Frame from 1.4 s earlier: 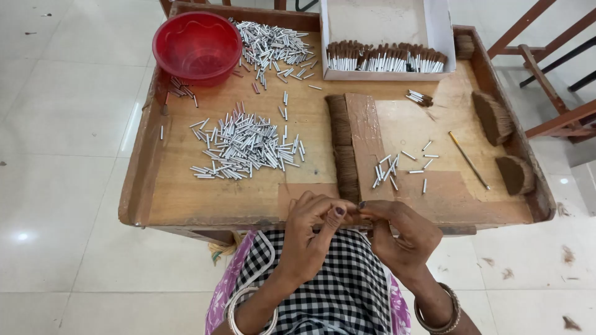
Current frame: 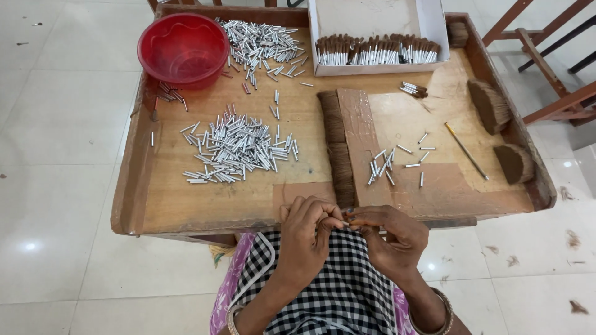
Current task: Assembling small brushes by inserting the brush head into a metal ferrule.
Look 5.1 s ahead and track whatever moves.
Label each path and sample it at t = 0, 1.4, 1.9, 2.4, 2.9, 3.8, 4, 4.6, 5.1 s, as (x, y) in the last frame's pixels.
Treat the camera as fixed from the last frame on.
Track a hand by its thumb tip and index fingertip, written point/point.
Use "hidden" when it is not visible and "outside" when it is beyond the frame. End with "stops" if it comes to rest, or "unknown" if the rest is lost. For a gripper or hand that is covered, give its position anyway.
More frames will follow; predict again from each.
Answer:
silver metal ferrule: hidden hidden hidden hidden hidden hidden (342, 209) (348, 221) (337, 219)
tuft of brown bristles: (352, 221) (339, 221) hidden hidden hidden hidden hidden hidden hidden
tuft of brown bristles: hidden hidden hidden (350, 201) (360, 217) (343, 211) (350, 209) (355, 222) (342, 221)
left hand: (341, 218)/(335, 221) (335, 225)/(334, 214) (334, 207)/(334, 187) (341, 194)/(342, 180) (351, 215)/(350, 214) (274, 174)/(278, 166) (330, 211)/(333, 205) (336, 218)/(337, 215) (329, 218)/(329, 213)
right hand: (360, 223)/(356, 218) (376, 223)/(363, 221) (349, 197)/(347, 190) (361, 207)/(362, 202) (371, 213)/(363, 208) (361, 213)/(352, 209) (360, 213)/(360, 209) (372, 218)/(363, 214) (353, 224)/(344, 210)

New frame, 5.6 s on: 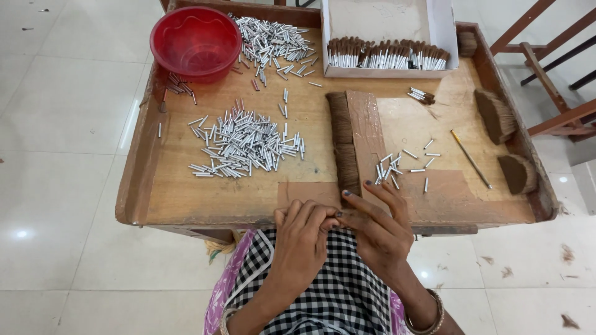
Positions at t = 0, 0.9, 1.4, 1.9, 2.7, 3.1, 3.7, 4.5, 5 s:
silver metal ferrule: (335, 218) (344, 228) (344, 231) (350, 234) (374, 182) (387, 156) stops
left hand: (331, 222)/(331, 216) (330, 228)/(337, 222) (330, 231)/(337, 229) (337, 237)/(341, 235) (349, 230)/(337, 191) (347, 206)/(347, 189) (353, 210)/(351, 206) (337, 195)/(335, 188) (301, 176)/(301, 171)
right hand: (349, 214)/(344, 211) (358, 226)/(355, 222) (358, 233)/(355, 229) (367, 237)/(359, 230) (357, 207)/(358, 198) (353, 202)/(356, 197) (366, 219)/(371, 197) (382, 213)/(371, 206) (375, 211)/(371, 208)

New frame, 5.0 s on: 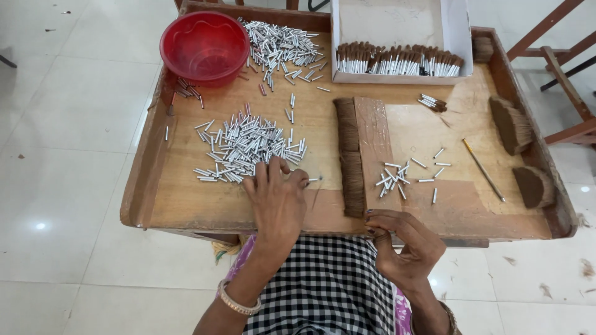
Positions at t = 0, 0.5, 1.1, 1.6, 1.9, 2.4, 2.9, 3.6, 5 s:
silver metal ferrule: (312, 180) (352, 233) (339, 228) (334, 226) (332, 223) (343, 240) (350, 249) (394, 151) (394, 151)
tuft of brown bristles: (364, 223) (359, 234) (343, 231) hidden hidden hidden hidden hidden hidden
left hand: (303, 182)/(303, 177) (342, 230)/(344, 230) (333, 227)/(333, 223) (329, 228)/(329, 221) (321, 228)/(324, 221) (333, 236)/(338, 236) (336, 246)/(344, 243) (349, 214)/(349, 196) (352, 231)/(348, 228)
right hand: (378, 221)/(373, 218) (371, 232)/(368, 228) (357, 233)/(349, 222) (350, 227)/(344, 221) (344, 263)/(340, 260) (361, 238)/(353, 237) (369, 249)/(361, 249) (359, 208)/(361, 203) (374, 229)/(363, 225)

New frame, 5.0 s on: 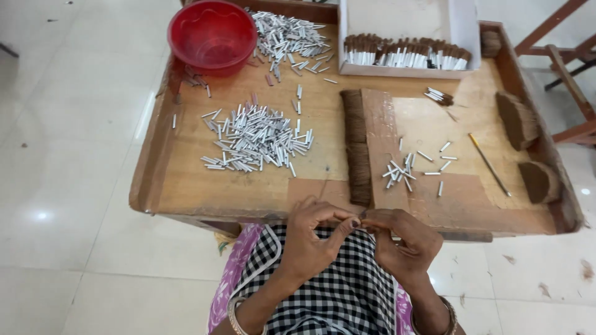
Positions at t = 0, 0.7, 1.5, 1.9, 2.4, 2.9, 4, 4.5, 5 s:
silver metal ferrule: (292, 169) (356, 221) (349, 219) (353, 221) hidden hidden hidden hidden hidden
tuft of brown bristles: hidden hidden hidden hidden hidden hidden (358, 218) (355, 208) (357, 206)
left hand: (355, 223)/(351, 220) (349, 218)/(348, 217) (343, 218)/(341, 216) (341, 218)/(340, 218) (343, 216)/(340, 191) (347, 210)/(349, 186) (346, 213)/(352, 213) (297, 158)/(298, 154) (330, 188)/(332, 186)
right hand: (377, 221)/(366, 216) (371, 223)/(369, 219) (367, 226)/(360, 215) (373, 227)/(367, 209) (404, 203)/(401, 198) (359, 202)/(361, 196) (382, 214)/(369, 209) (383, 214)/(374, 207) (373, 214)/(371, 211)

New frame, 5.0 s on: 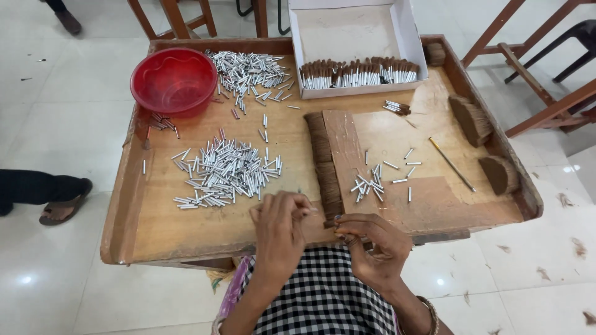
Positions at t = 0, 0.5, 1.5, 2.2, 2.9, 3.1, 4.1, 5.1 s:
silver metal ferrule: (310, 207) (334, 242) (326, 239) hidden hidden hidden hidden hidden
tuft of brown bristles: (331, 224) (341, 244) hidden hidden hidden hidden hidden hidden
tuft of brown bristles: hidden hidden hidden hidden (342, 229) (343, 232) (321, 224) (337, 248)
left hand: (304, 210)/(305, 207) (323, 239)/(324, 238) (312, 238)/(314, 237) (324, 234)/(314, 202) (335, 224)/(331, 220) (331, 228)/(331, 227) (257, 183)/(248, 177) (323, 244)/(321, 243)
right hand: (348, 229)/(344, 227) (353, 240)/(348, 236) (346, 238)/(336, 228) (335, 215)/(336, 209) (345, 225)/(347, 220) (345, 236)/(345, 217) (345, 225)/(334, 224) (352, 241)/(343, 240)

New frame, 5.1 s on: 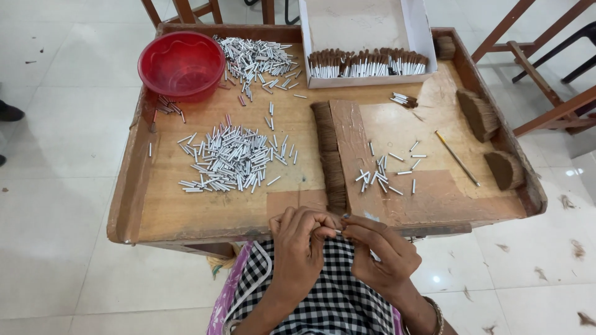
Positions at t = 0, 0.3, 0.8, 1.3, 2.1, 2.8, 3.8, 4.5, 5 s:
silver metal ferrule: (337, 232) (332, 228) (325, 225) (332, 234) (344, 198) (354, 170) stops
silver metal ferrule: hidden hidden hidden hidden hidden hidden (308, 196) (323, 220) (321, 221)
tuft of brown bristles: hidden hidden hidden hidden hidden (342, 221) (324, 211) (330, 221) (325, 223)
left hand: (329, 229)/(328, 228) (327, 224)/(322, 223) (322, 226)/(318, 222) (322, 234)/(322, 233) (333, 211)/(331, 190) (333, 216)/(332, 214) (298, 202)/(296, 196) (312, 218)/(311, 217) (311, 221)/(313, 216)
right hand: (360, 227)/(351, 225) (350, 229)/(343, 219) (344, 230)/(332, 216) (345, 232)/(339, 229) (341, 205)/(343, 199) (345, 224)/(350, 201) (339, 213)/(332, 208) (344, 220)/(334, 212) (343, 227)/(329, 214)

